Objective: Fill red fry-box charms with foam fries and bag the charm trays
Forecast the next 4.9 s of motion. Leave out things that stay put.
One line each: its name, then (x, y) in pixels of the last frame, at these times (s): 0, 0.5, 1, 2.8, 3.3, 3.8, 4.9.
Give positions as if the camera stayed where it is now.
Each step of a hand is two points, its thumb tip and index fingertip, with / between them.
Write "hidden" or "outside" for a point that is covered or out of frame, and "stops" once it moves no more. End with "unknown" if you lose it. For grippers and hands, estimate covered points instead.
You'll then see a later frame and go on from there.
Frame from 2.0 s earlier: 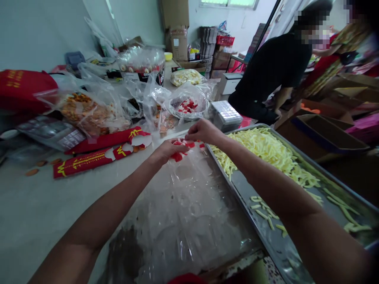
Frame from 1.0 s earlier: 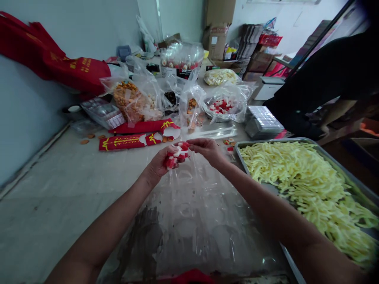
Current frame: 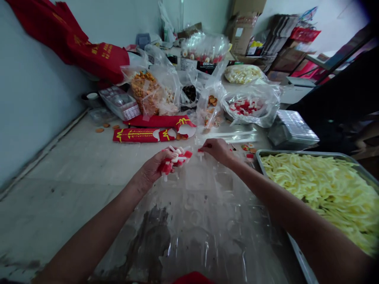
bunch of red-and-white popsicle charms: (175, 159) (155, 156) (141, 167) (92, 178) (91, 177) (88, 181) (101, 181)
red-and-white popsicle charm: hidden (190, 140) (180, 151) hidden (179, 153) stops
left hand: (176, 158)/(178, 153) (160, 150)/(161, 146) (147, 162)/(151, 155) (93, 169)/(100, 161) (87, 169)/(96, 162) (92, 173)/(96, 164) (102, 176)/(106, 164)
right hand: (202, 147)/(204, 148) (187, 143)/(191, 142) (176, 148)/(180, 145) (137, 145)/(136, 145) (144, 153)/(139, 155) (148, 178)/(146, 180) (105, 171)/(117, 174)

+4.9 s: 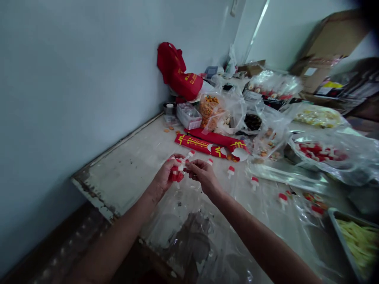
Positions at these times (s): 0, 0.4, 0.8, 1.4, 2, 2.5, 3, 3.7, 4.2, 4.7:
bunch of red-and-white popsicle charms: (178, 169) (150, 170) (143, 156) (148, 159) (132, 144) (133, 145) (127, 146) (108, 149) (107, 159) (72, 171)
red-and-white popsicle charm: (185, 166) (188, 150) (173, 146) hidden hidden (176, 149) stops
red-and-white popsicle charm: hidden hidden hidden hidden hidden (135, 140) (143, 123) (144, 131) (145, 136) (145, 136)
red-and-white popsicle charm: hidden hidden hidden hidden hidden hidden hidden hidden (103, 165) (112, 153)
left hand: (181, 165)/(182, 158) (153, 163)/(156, 158) (142, 149)/(148, 145) (150, 144)/(151, 146) (130, 137)/(134, 134) (133, 140)/(134, 136) (125, 137)/(128, 137) (106, 142)/(108, 139) (106, 153)/(108, 149) (66, 165)/(76, 158)
right hand: (185, 162)/(188, 168) (178, 144)/(182, 144) (173, 147)/(176, 144) (148, 153)/(147, 153) (161, 138)/(160, 139) (136, 141)/(138, 141) (143, 123)/(144, 125) (138, 136)/(141, 137) (104, 164)/(102, 166) (112, 153)/(115, 155)

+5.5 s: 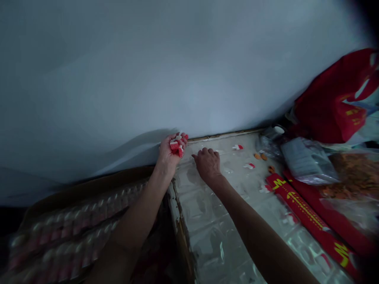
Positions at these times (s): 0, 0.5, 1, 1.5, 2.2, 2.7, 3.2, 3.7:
bunch of red-and-white popsicle charms: (178, 144) (176, 148) (192, 167) (178, 154) (183, 163) (184, 162) (183, 163) (188, 167)
red-and-white popsicle charm: hidden hidden (197, 177) (237, 171) (222, 177) (215, 176) stops
left hand: (178, 137)/(181, 132) (177, 139)/(178, 134) (195, 160)/(194, 151) (180, 149)/(181, 142) (185, 157)/(186, 151) (185, 156)/(186, 150) (184, 156)/(185, 151) (193, 163)/(194, 152)
right hand: (194, 155)/(199, 156) (209, 153)/(206, 150) (198, 179)/(197, 175) (236, 167)/(237, 173) (222, 173)/(224, 182) (217, 173)/(219, 175) (209, 155)/(207, 150) (206, 154)/(203, 155)

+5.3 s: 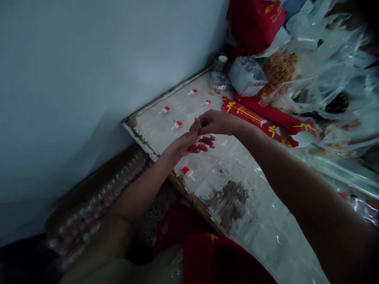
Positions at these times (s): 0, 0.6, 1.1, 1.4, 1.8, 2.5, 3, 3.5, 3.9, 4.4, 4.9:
bunch of red-and-white popsicle charms: (197, 147) (175, 145) (169, 145) (178, 146) (219, 158) (244, 183) (260, 188) (288, 212) (296, 213) hidden hidden
red-and-white popsicle charm: (199, 130) (216, 154) stops
red-and-white popsicle charm: (187, 171) (187, 171) (186, 169) (206, 163) (242, 172) hidden hidden (246, 174) stops
red-and-white popsicle charm: hidden hidden hidden hidden hidden (315, 190) (264, 193) (264, 192) stops
red-and-white popsicle charm: hidden hidden hidden hidden hidden hidden hidden (374, 216) (298, 223) (300, 221) (302, 219)
red-and-white popsicle charm: hidden hidden hidden hidden hidden hidden hidden hidden hidden outside (339, 256)
left hand: (197, 117)/(214, 134) (182, 135)/(185, 129) (172, 137)/(175, 129) (184, 141)/(186, 128) (228, 158)/(227, 138) (258, 180)/(254, 162) (269, 183)/(267, 172) (308, 203)/(305, 187) (315, 205)/(316, 196) (338, 234)/(341, 229) (318, 199)/(302, 188)
right hand: (197, 134)/(195, 132) (217, 152)/(216, 153) (187, 169)/(191, 167) (204, 162)/(208, 167) (240, 171)/(241, 176) (312, 190)/(305, 189) (270, 192)/(273, 195) (362, 215)/(351, 213) (299, 218)/(298, 216) outside (344, 254)/(341, 252)

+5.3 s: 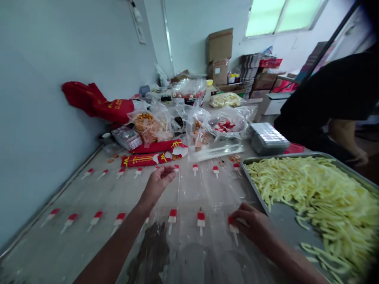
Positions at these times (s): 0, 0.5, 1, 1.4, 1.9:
red-and-white popsicle charm: hidden hidden hidden (236, 157) (271, 217)
left hand: (176, 173)/(174, 170) (229, 127)/(229, 128) (224, 124)/(223, 123) (240, 159)/(236, 152) (254, 213)/(259, 211)
right hand: (232, 219)/(231, 223) (279, 220)/(274, 218) (296, 231)/(289, 231) (275, 180)/(274, 166) (281, 223)/(284, 228)

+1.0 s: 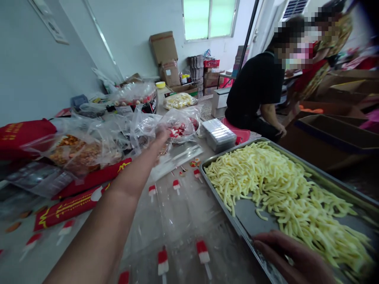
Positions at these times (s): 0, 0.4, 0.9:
red-and-white popsicle charm: hidden (185, 176) (233, 239)
left hand: (175, 131)/(174, 130) (188, 179)/(185, 168) (216, 241)/(220, 236)
right hand: (258, 247)/(253, 244) (222, 205)/(219, 183) (243, 245)/(247, 248)

